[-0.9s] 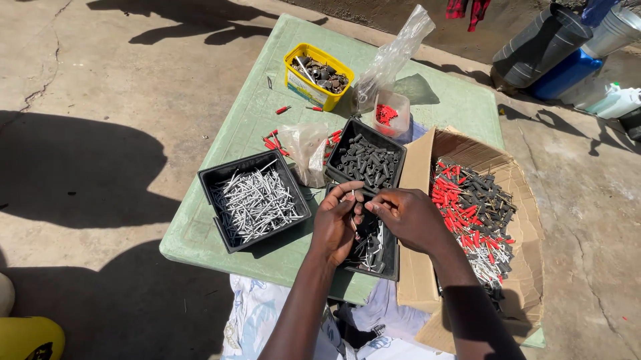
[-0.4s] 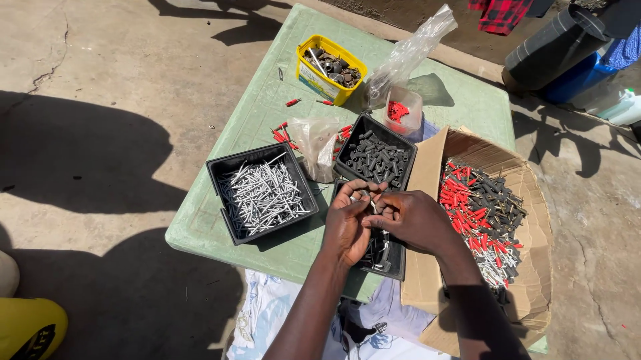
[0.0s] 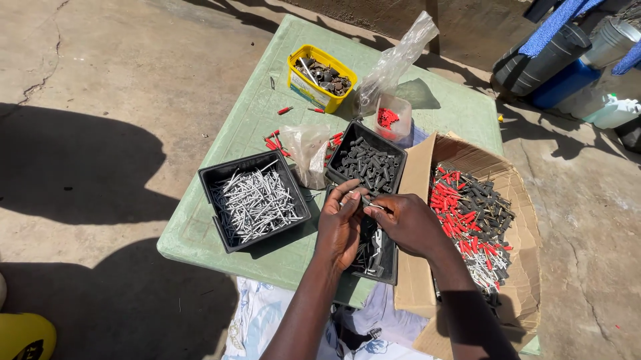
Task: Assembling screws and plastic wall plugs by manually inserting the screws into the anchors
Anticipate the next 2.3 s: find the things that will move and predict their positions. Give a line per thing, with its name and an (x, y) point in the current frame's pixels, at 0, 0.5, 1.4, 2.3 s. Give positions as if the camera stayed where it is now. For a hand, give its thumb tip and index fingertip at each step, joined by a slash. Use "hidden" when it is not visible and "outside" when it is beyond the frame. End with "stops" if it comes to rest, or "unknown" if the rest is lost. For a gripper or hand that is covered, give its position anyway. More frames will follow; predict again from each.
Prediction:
silver screw: (375, 205) (380, 204) (390, 203) (329, 182)
left hand: (358, 194)/(357, 183) (363, 194)/(366, 198) (374, 193)/(375, 199) (360, 203)/(364, 204)
right hand: (369, 208)/(373, 220) (375, 208)/(372, 216) (381, 202)/(385, 224) (335, 186)/(328, 197)

